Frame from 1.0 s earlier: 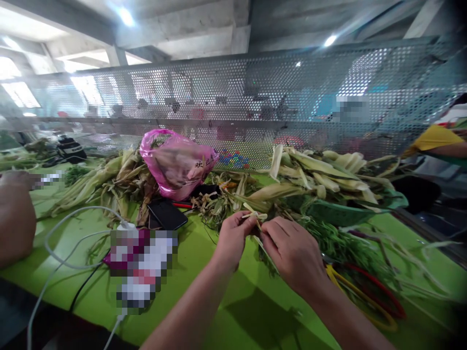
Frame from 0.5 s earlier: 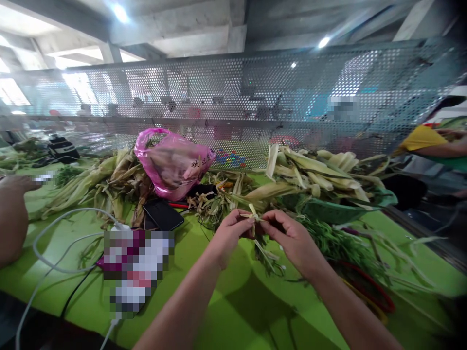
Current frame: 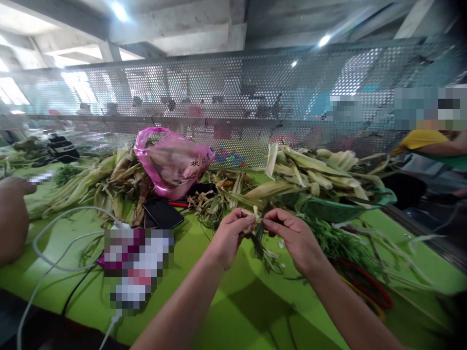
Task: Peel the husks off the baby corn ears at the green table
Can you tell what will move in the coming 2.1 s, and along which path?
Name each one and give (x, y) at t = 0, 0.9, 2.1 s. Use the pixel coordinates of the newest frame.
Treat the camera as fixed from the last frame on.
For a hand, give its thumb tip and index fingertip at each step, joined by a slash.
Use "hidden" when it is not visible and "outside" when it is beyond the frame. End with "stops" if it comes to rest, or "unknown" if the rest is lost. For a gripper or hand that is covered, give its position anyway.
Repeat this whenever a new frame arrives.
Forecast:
left hand: (255, 218)/(251, 221) (265, 227)/(266, 234) (260, 217)/(266, 220)
right hand: (262, 220)/(265, 226) (269, 215)/(268, 213) (272, 211)/(269, 213)

